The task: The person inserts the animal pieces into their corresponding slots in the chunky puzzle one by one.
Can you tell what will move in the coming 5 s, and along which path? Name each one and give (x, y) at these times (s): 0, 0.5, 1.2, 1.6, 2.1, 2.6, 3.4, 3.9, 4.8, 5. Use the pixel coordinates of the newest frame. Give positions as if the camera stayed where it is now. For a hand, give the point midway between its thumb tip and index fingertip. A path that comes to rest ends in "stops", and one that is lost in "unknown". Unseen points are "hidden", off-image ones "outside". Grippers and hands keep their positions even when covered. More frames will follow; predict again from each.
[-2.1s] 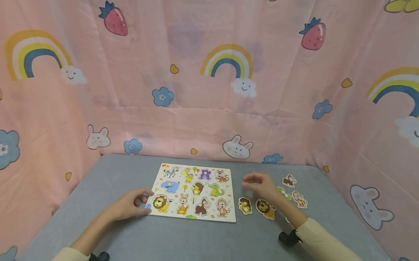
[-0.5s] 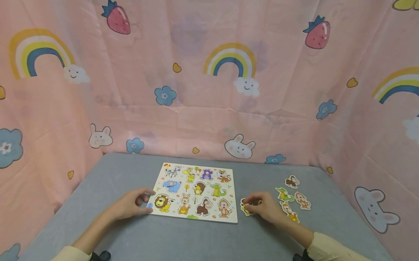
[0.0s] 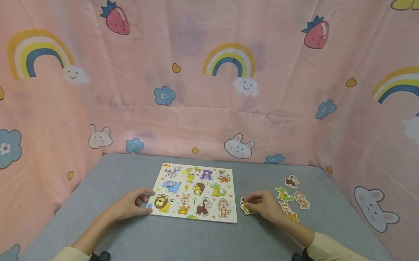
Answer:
brown hedgehog puzzle piece: (247, 206) (244, 198) (237, 193) (231, 190) (220, 186) (215, 184) (208, 182) (204, 185) (199, 188) (198, 189)
right hand: (249, 202) (248, 196) (240, 191) (234, 187) (225, 182) (220, 180) (213, 177) (210, 180) (205, 182) (204, 182)

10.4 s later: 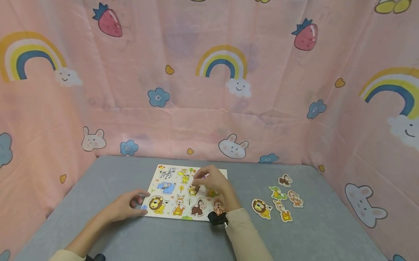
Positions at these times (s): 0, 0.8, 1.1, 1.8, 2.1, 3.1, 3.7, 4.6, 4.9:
right hand: (200, 180) (222, 166) (232, 164) (257, 165) (265, 165) (279, 175) (284, 184) (281, 191) (282, 191)

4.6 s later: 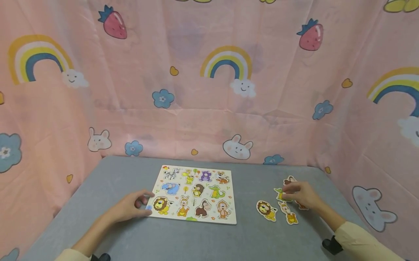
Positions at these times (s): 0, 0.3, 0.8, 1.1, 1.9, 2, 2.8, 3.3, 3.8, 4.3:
green crocodile puzzle piece: (282, 195) (282, 195) (279, 191) (275, 188) (259, 183) (257, 182) (236, 183) (227, 183) (223, 185) (218, 188)
right hand: (287, 193) (287, 193) (284, 188) (280, 186) (264, 180) (262, 179) (240, 180) (232, 181) (228, 181) (225, 185)

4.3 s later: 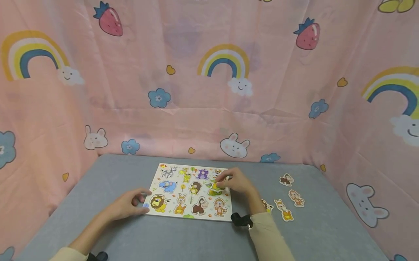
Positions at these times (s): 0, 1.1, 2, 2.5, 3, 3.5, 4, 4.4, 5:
right hand: (222, 183) (220, 187) (219, 187) (227, 176) (235, 172) (244, 171) (260, 168) (271, 172) (273, 181)

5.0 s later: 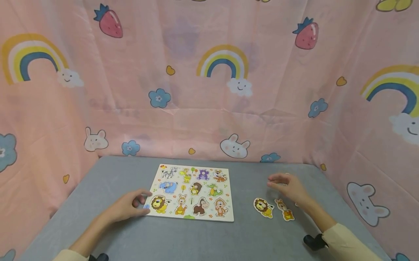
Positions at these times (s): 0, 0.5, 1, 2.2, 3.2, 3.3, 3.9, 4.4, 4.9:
yellow lion puzzle piece: (264, 208) (264, 208) (264, 208) (263, 207) (254, 197) (253, 196) (239, 193) (231, 191) (220, 188)
right hand: (273, 181) (272, 190) (270, 199) (267, 204) (259, 194) (258, 194) (244, 190) (235, 188) (226, 187)

